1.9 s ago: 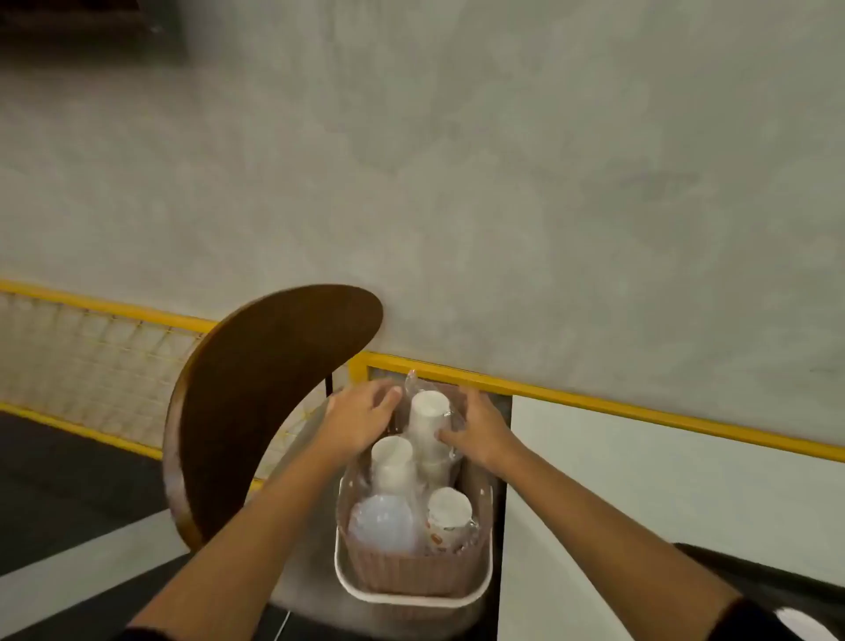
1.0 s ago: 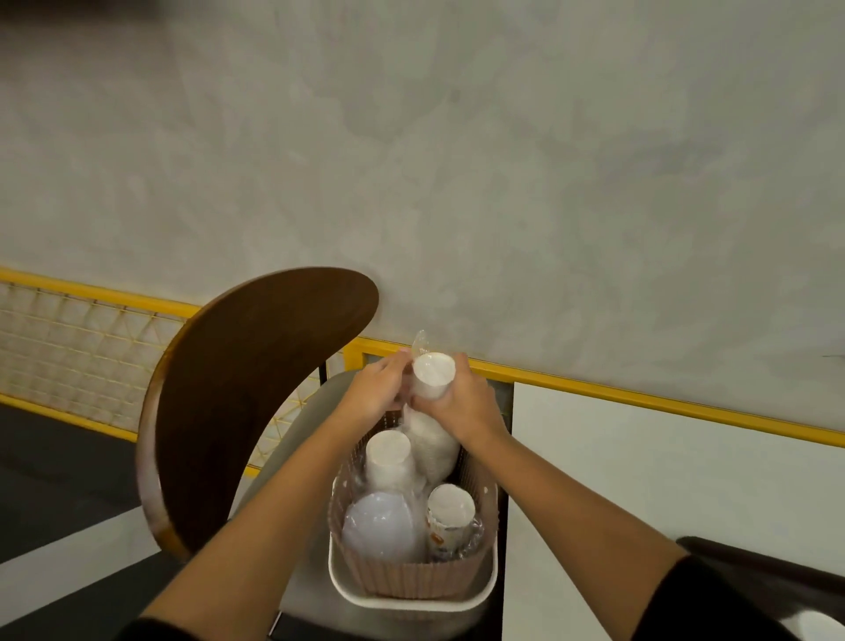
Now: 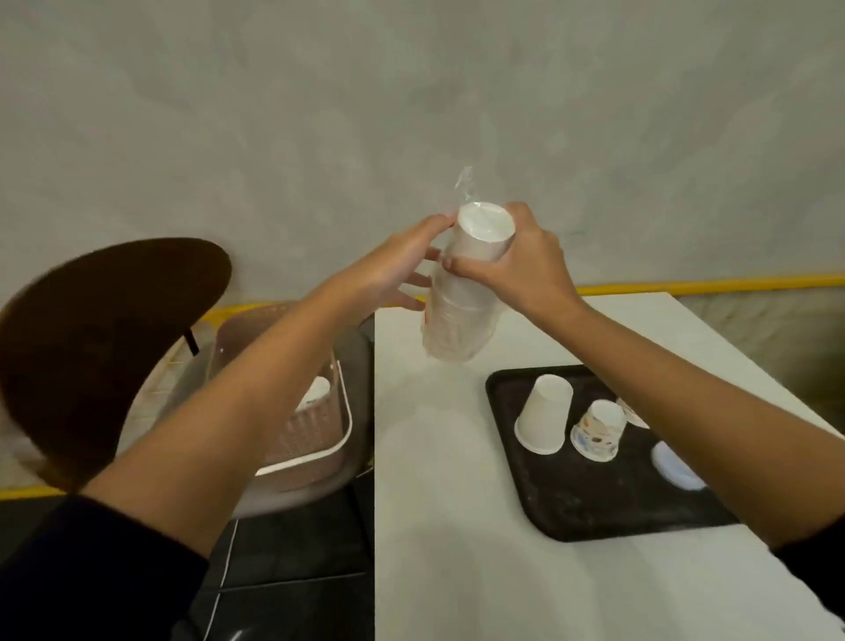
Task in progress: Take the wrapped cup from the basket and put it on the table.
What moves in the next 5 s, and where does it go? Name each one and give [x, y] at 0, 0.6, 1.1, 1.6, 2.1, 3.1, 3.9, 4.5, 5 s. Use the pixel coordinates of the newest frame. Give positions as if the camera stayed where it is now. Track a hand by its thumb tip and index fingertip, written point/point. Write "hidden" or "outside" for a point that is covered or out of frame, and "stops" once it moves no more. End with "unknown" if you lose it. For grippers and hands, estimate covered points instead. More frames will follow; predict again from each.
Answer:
wrapped stack of white cups: [466, 284] [495, 470] [480, 472] [476, 478] stops
stack of white paper cups: [257, 374] [257, 374] [257, 374] [257, 374] [257, 374] [259, 351] [398, 234] [649, 348] [629, 556]
left hand: [451, 211]/[460, 219] [471, 423]/[485, 414] [450, 470]/[457, 444] [344, 386]/[358, 374] [213, 365]/[221, 348] [219, 366]/[219, 357] [352, 231]/[359, 236] [608, 354]/[582, 347] [586, 564]/[569, 550]
right hand: [443, 254]/[488, 212] [477, 459]/[498, 407] [463, 481]/[479, 421] [401, 345]/[413, 312] [251, 358]/[271, 329] [234, 348]/[268, 307] [387, 209]/[433, 164] [660, 331]/[687, 281] [626, 548]/[628, 475]

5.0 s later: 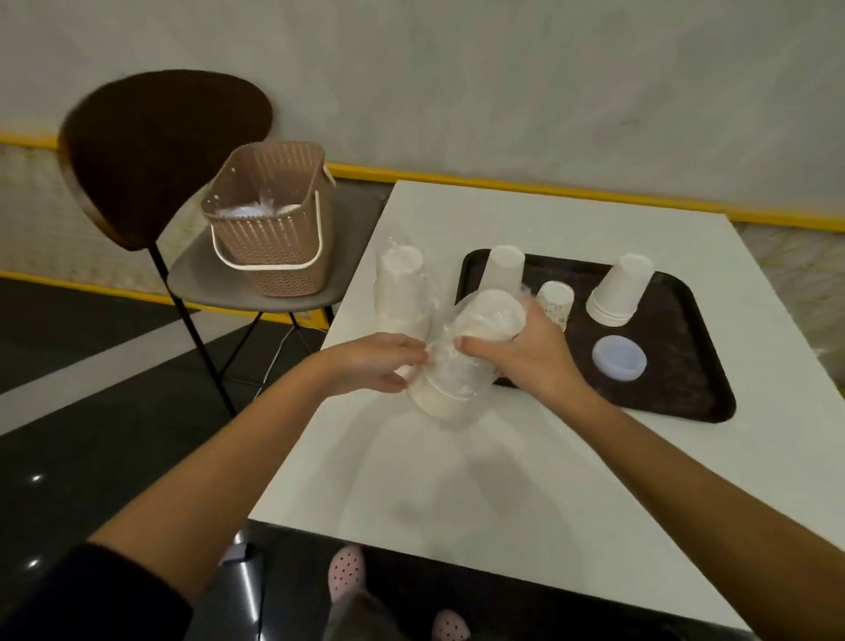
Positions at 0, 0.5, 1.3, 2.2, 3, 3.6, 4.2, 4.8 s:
stack of white paper cups: [466, 354] [419, 390] [420, 368] stops
wrapped stack of patterned cups: [288, 211] [288, 211] [288, 211] [288, 211] [294, 221] [282, 175] [261, 95] [471, 139]
left hand: [435, 356]/[438, 355] [373, 386]/[377, 386] [317, 315]/[330, 323] [204, 191]/[214, 183] [216, 194]/[225, 181] [216, 188]/[224, 179] [256, 101]/[279, 112] [435, 133]/[454, 147]
right hand: [454, 338]/[491, 297] [390, 391]/[424, 338] [366, 263]/[399, 212] [271, 211]/[277, 185] [285, 231]/[283, 195] [276, 184]/[281, 140] [269, 104]/[277, 27] [459, 132]/[519, 45]

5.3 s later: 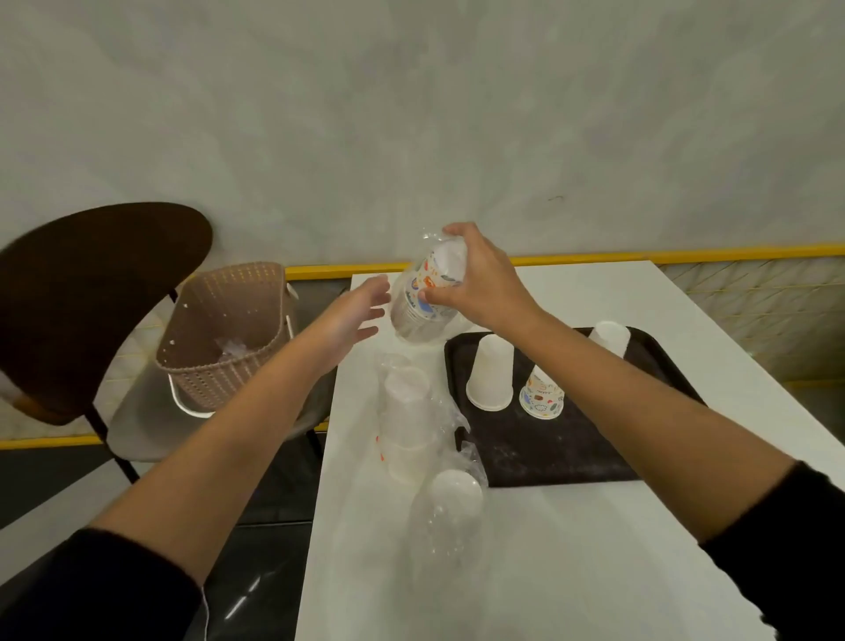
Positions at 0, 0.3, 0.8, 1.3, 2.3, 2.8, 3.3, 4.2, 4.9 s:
wrapped stack of patterned cups: [429, 291] [410, 327] [403, 357] [410, 354] stops
wrapped stack of plastic lids: [234, 350] [234, 350] [234, 350] [234, 350] [227, 347] [223, 345] [229, 278] [343, 500] [367, 512]
left hand: [387, 276]/[392, 284] [359, 300]/[366, 295] [278, 321]/[299, 316] [219, 309]/[238, 302] [187, 332]/[181, 312] [166, 319]/[158, 302] [184, 267]/[173, 252] [326, 477]/[333, 478] [353, 482]/[349, 475]
right hand: [417, 294]/[441, 228] [398, 327]/[414, 282] [392, 364]/[396, 335] [307, 297]/[320, 274] unknown

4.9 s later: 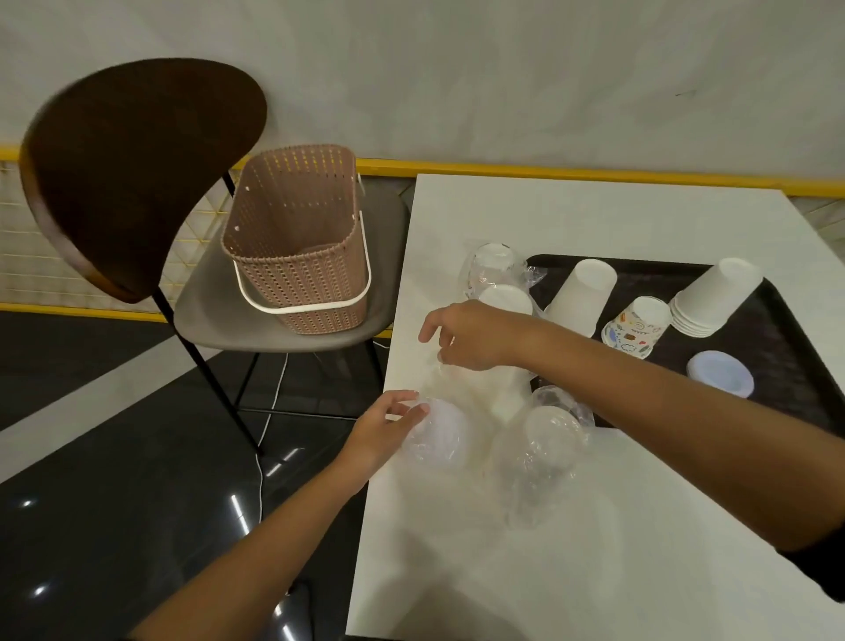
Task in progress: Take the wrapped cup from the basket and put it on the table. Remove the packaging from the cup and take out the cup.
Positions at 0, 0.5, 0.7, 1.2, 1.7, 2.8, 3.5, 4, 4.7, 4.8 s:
stack of white paper cups: [541, 456] [541, 456] [541, 456] [541, 456] [573, 447] [746, 496] [771, 499] [750, 490] [753, 460] [763, 466]
clear plastic sleeve: hidden hidden hidden hidden hidden hidden hidden [743, 465] [820, 447] [825, 444]
left hand: [424, 399]/[417, 390] [413, 404]/[399, 389] [409, 394]/[397, 375] [553, 445]/[514, 372] [616, 479]/[571, 393] [682, 472]/[616, 425] [730, 558]/[715, 449] [751, 541]/[776, 434] [722, 508]/[753, 409] [735, 515]/[764, 411]
right hand: [441, 348]/[416, 332] [449, 332]/[427, 320] [461, 333]/[442, 324] [585, 392]/[566, 375] [534, 507]/[534, 434] [796, 469]/[791, 480] [776, 442]/[746, 446] [725, 505]/[681, 472] outside outside

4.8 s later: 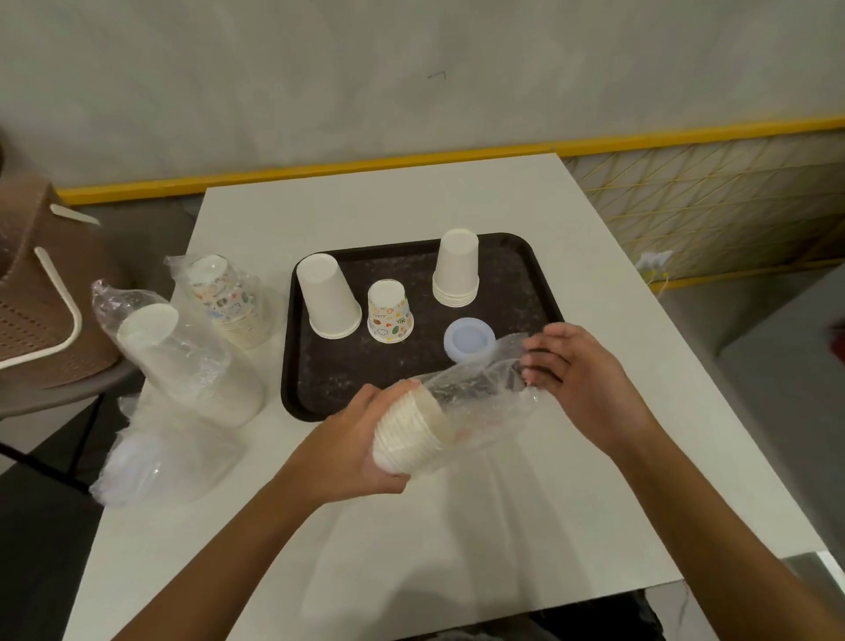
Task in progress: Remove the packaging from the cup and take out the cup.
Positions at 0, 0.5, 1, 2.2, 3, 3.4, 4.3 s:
stack of white paper cups: [407, 432] [462, 421] [590, 404] [615, 393] [602, 385] [594, 407] [580, 437]
clear plastic sleeve: [473, 397] [466, 352] [585, 372] [699, 414] [769, 387] [782, 379] [800, 386]
left hand: [414, 481]/[422, 378] [490, 395]/[440, 346] [518, 347]/[498, 345] [636, 454]/[603, 354] [643, 426]/[605, 340] [653, 428]/[617, 353] [634, 381]/[644, 392]
right hand: [545, 343]/[540, 330] [497, 427]/[481, 411] [657, 433]/[611, 407] [600, 376]/[606, 324] [629, 313]/[664, 322] [612, 306]/[652, 314] [590, 312]/[593, 265]

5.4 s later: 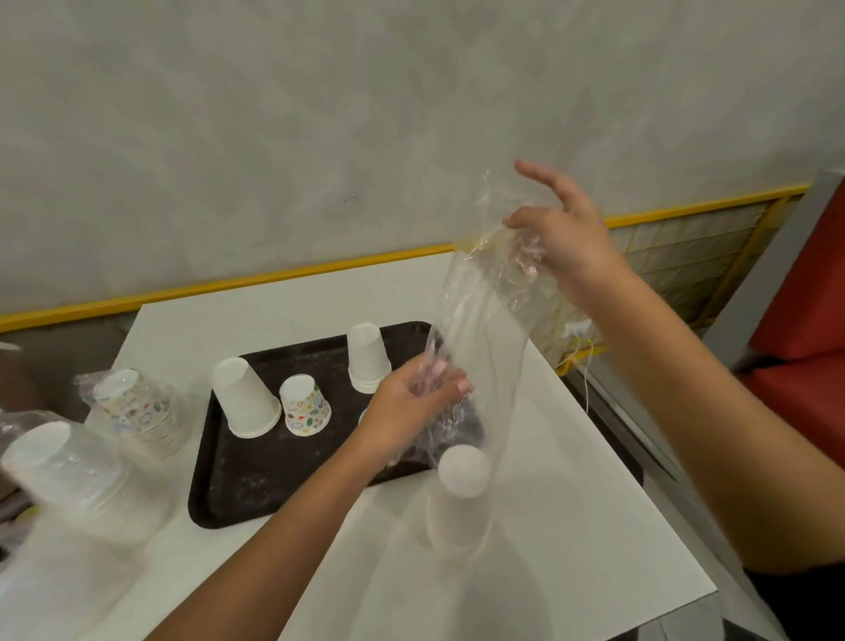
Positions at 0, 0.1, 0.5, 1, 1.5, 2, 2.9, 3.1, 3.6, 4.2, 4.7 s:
wrapped stack of patterned cups: [140, 411] [140, 411] [140, 411] [140, 411] [140, 411] [140, 411] [100, 393] [68, 350] [194, 306] [275, 379] [224, 434]
clear plastic sleeve: [482, 330] [474, 328] [368, 299] [230, 276] [229, 313] [239, 318] stops
left hand: [467, 384]/[462, 375] [451, 376]/[444, 372] [303, 328]/[295, 325] [118, 268]/[94, 225] [101, 317]/[102, 303] [104, 350]/[120, 335] [78, 387]/[56, 369] [25, 339]/[17, 330] [128, 267]/[139, 273] [284, 363]/[300, 357] [226, 412]/[245, 407]
right hand: [508, 222]/[512, 165] [512, 226]/[514, 183] [417, 243]/[414, 226] [289, 227]/[295, 210] [275, 299]/[276, 286] [261, 308]/[274, 303] [175, 332]/[171, 323] [155, 334]/[157, 329] [223, 311]/[213, 303] [308, 379]/[300, 382] [354, 422]/[349, 418]

